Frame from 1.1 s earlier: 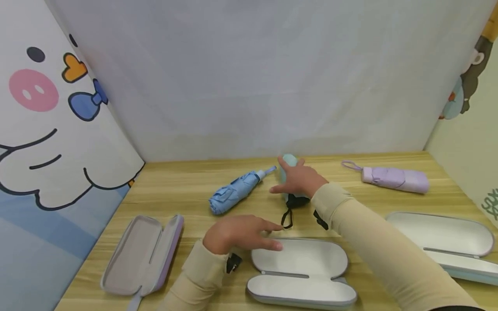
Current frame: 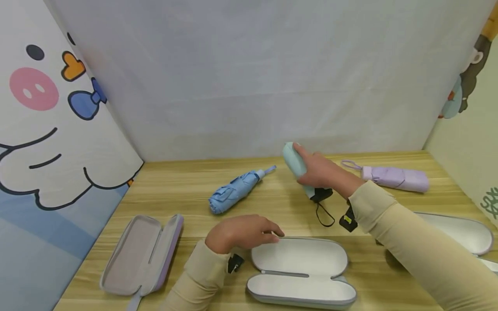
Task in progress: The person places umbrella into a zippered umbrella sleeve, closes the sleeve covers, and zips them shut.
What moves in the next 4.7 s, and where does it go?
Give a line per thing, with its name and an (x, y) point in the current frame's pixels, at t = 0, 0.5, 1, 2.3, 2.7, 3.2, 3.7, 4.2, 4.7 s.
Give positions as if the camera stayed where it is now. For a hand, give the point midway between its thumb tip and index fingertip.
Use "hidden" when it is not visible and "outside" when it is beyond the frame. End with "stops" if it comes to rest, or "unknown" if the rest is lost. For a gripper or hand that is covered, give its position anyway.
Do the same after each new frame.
mint green folded umbrella: (305, 172) (297, 180) (293, 209) (293, 262) (293, 271) (291, 272) (291, 272) (291, 262) hidden
mint green zippered umbrella case: (300, 273) (300, 270) (300, 265) (298, 261) (298, 264) (297, 264) (295, 265) (294, 258) (295, 249)
left hand: (276, 234) (274, 231) (276, 226) (276, 218) (277, 219) (276, 221) (279, 231) (282, 242) (280, 245)
right hand: (291, 160) (289, 166) (288, 198) (284, 252) (285, 261) (280, 262) (286, 254) (288, 251) (297, 244)

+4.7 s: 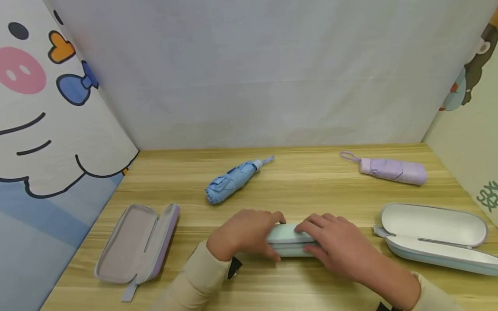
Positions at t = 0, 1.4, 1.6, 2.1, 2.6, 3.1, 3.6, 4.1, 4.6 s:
mint green folded umbrella: hidden (308, 250) (298, 239) (292, 231) (290, 228) hidden hidden hidden hidden
mint green zippered umbrella case: (291, 241) (302, 237) (294, 229) (290, 223) (287, 221) (289, 223) (302, 224) (304, 232) (305, 228)
left hand: (277, 237) (282, 225) (276, 224) (275, 221) (275, 221) (273, 223) (280, 213) (283, 218) (280, 207)
right hand: (294, 236) (309, 217) (326, 213) (322, 213) (318, 209) (315, 201) (307, 203) (299, 221) (296, 222)

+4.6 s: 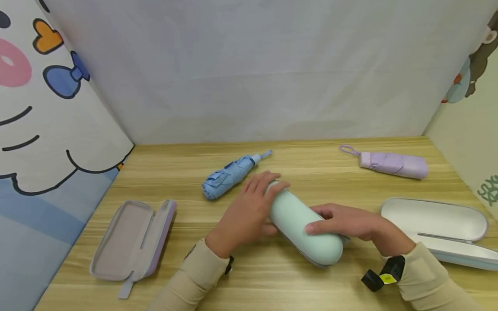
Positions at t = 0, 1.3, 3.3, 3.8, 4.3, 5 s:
mint green zippered umbrella case: (304, 225) (315, 249) (316, 219) (312, 246) (317, 224) (322, 210)
left hand: (279, 203) (266, 212) (257, 184) (263, 191) (264, 191) (288, 211)
right hand: (295, 218) (316, 246) (305, 202) unknown

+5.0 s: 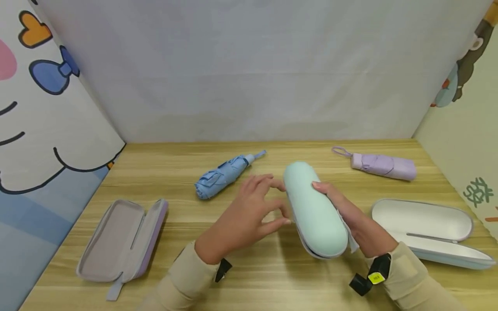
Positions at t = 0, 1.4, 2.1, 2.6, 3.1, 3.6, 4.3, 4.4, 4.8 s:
mint green zippered umbrella case: (314, 210) (303, 204) (289, 182) (285, 184) (288, 186) (291, 184) (297, 185) (298, 185) (303, 194)
left hand: (281, 212) (265, 186) (261, 181) (259, 180) (258, 180) (258, 182) (263, 189) (264, 190) (267, 198)
right hand: (303, 184) (303, 194) (304, 201) (303, 199) (312, 200) (329, 190) (340, 176) (340, 173) (341, 170)

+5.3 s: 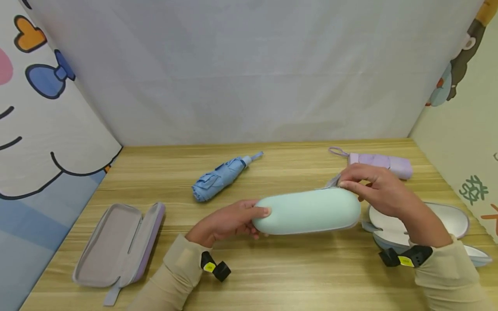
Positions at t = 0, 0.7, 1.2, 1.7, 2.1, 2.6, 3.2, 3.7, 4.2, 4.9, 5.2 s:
mint green zippered umbrella case: (307, 211) (295, 209) (291, 211) (297, 191) (302, 176) (302, 176) (307, 176) stops
light blue zippered umbrella case: (423, 235) (423, 235) (423, 235) (423, 235) (423, 235) (423, 235) (423, 235) (423, 235) (423, 235) (376, 245) (344, 247)
left hand: (268, 207) (265, 202) (262, 201) (259, 190) (261, 193) (263, 195) (264, 198) (263, 199) (263, 200) (267, 203) (271, 202)
right hand: (331, 184) (318, 190) (297, 207) (303, 191) (304, 180) (304, 178) (352, 173) (387, 191) (402, 203) (361, 207) (330, 210)

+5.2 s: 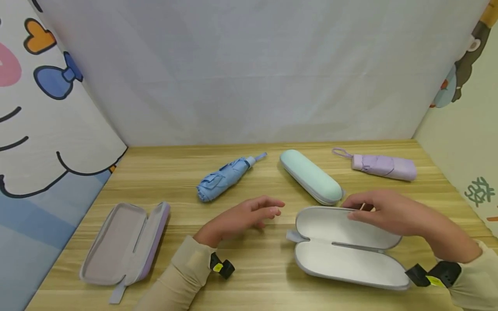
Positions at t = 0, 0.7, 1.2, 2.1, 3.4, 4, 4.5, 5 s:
light blue zippered umbrella case: (350, 247) (294, 252) (290, 257) (290, 258) (290, 258) (290, 258) (291, 258) (295, 263)
blue folded umbrella: (224, 179) (224, 179) (224, 179) (227, 188) (257, 239) (273, 258) (292, 267) (298, 275)
left hand: (276, 202) (244, 174) (220, 180) (217, 191) (232, 233) (245, 249) (261, 256) (272, 268)
right hand: (335, 210) (282, 218) (278, 224) (279, 225) (311, 205) (304, 217) (303, 223) (304, 224)

